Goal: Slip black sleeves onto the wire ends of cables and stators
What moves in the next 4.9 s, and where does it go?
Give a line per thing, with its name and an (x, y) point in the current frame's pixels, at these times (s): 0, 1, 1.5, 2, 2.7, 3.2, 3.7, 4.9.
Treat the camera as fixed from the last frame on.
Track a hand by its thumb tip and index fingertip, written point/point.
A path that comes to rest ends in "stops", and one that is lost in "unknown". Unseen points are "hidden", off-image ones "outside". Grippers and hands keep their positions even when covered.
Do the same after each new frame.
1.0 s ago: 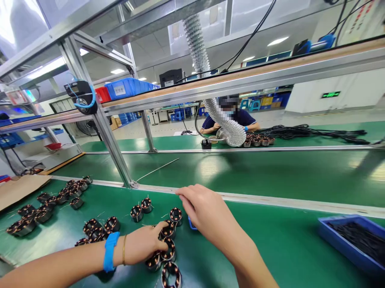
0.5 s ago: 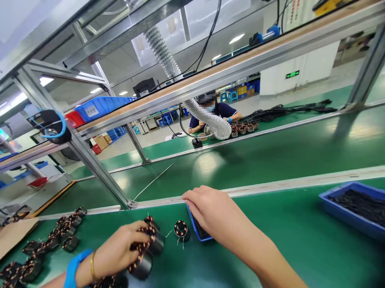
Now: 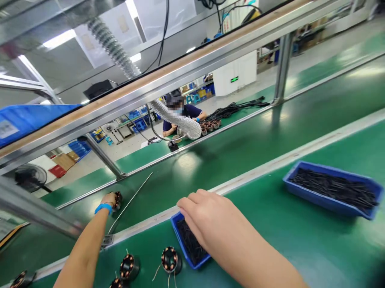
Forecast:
bunch of copper-wound stators: (117, 262) (115, 204) stops
pair of copper-wound stators: (171, 259) (172, 287) (118, 214) (105, 222) (77, 240) stops
copper-wound stator: (129, 266) (129, 266) (129, 266) (129, 266) outside outside outside outside
copper-wound stator: (117, 284) (117, 284) (117, 284) (117, 284) outside outside outside outside
right hand: (192, 214)/(190, 222) (185, 218)/(182, 222) (187, 205)/(185, 210) (182, 207)/(183, 217) (191, 227)/(190, 236) (195, 231)/(194, 236) (182, 247)/(186, 250) outside

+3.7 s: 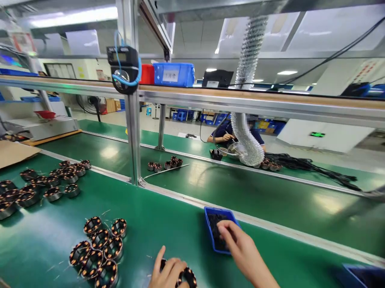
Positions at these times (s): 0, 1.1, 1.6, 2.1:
copper-wound stator: (187, 279) (185, 282) (182, 246) (181, 234)
copper-wound stator: (164, 267) (163, 265) (168, 281) outside
left hand: (185, 280)/(183, 284) outside (182, 260)/(184, 247) outside/(182, 283)
right hand: (217, 227)/(213, 231) outside/(193, 287) unknown

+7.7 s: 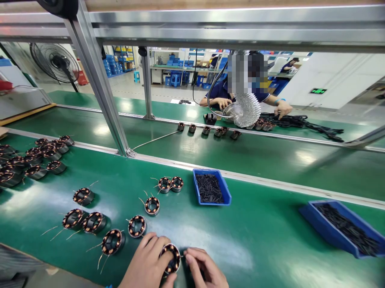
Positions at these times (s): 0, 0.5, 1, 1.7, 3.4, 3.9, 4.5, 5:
copper-wound stator: (170, 258) (170, 260) (174, 207) stops
copper-wound stator: (152, 206) (152, 206) (160, 227) (171, 257) (170, 255) (164, 218) (159, 198) (159, 198)
copper-wound stator: (137, 226) (137, 226) (137, 226) (137, 226) (137, 226) (137, 226) (136, 228) (156, 238)
left hand: (176, 266)/(176, 259) (174, 264)/(175, 259) (166, 219)/(164, 206) (166, 248)/(168, 257) (171, 259)/(166, 263) (163, 225)/(163, 229) (132, 248)/(138, 236) (149, 239)/(158, 237)

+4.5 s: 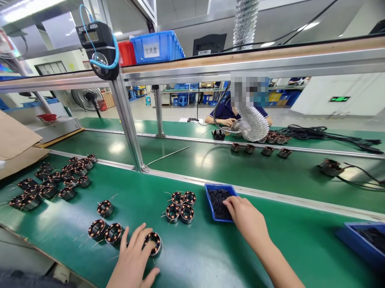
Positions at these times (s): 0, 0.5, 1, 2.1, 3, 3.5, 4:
copper-wound stator: (152, 243) (173, 253) (180, 255) (181, 258) (151, 212) stops
copper-wound stator: (131, 254) (131, 254) (131, 254) (131, 254) (135, 256) (174, 268) (181, 271)
left hand: (149, 264)/(154, 250) (165, 254)/(174, 252) (166, 275)/(182, 262) (166, 273)/(182, 264) (149, 251)/(142, 239) (181, 279)/(174, 272) (190, 281)/(183, 275)
right hand: (226, 202)/(227, 206) (232, 200)/(231, 206) (193, 234)/(191, 240) (191, 240)/(187, 246) unknown

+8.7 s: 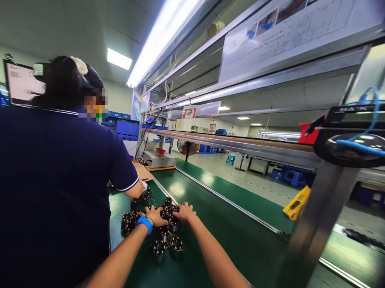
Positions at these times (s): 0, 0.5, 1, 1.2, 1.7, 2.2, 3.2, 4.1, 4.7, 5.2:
large bunch of copper-wound stators: (168, 220) (169, 220) (181, 256) outside outside hidden hidden hidden hidden hidden
right hand: (175, 214)/(178, 209) (176, 217)/(179, 212) (191, 249)/(194, 239) outside/(217, 274) outside unknown

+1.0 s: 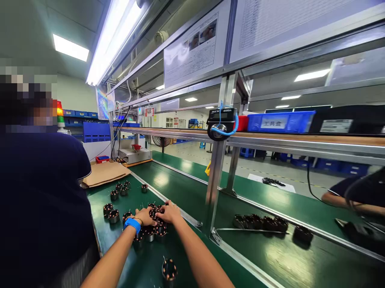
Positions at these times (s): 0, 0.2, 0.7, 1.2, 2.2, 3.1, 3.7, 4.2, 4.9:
large bunch of copper-wound stators: (153, 221) (165, 243) outside outside stops
right hand: (160, 214)/(162, 208) (174, 231)/(176, 222) outside/(230, 281) outside outside unknown

